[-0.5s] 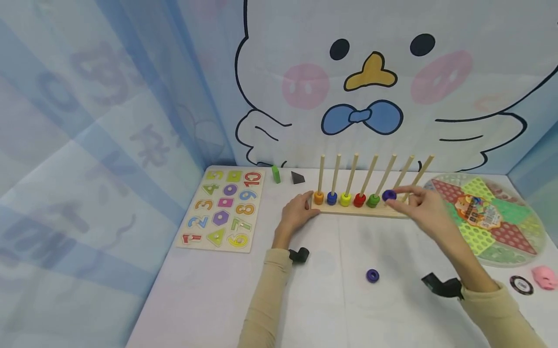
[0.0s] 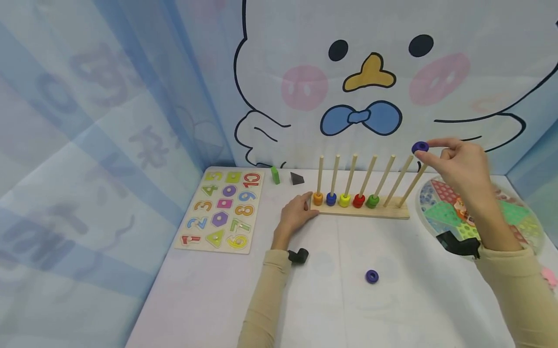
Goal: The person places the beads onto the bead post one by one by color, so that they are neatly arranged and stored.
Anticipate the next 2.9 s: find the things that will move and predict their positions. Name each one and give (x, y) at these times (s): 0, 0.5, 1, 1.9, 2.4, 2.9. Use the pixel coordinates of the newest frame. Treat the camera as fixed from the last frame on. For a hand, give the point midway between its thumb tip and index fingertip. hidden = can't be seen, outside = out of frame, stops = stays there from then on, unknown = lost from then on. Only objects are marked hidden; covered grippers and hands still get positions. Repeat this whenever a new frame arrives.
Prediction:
purple ring bead: (420, 148) (404, 169) (385, 204) stops
purple ring bead: (371, 276) (371, 276) (371, 276) (371, 273) (390, 197) (421, 142)
right hand: (421, 151) (412, 158) (388, 216) (370, 270) (388, 199) (418, 147)

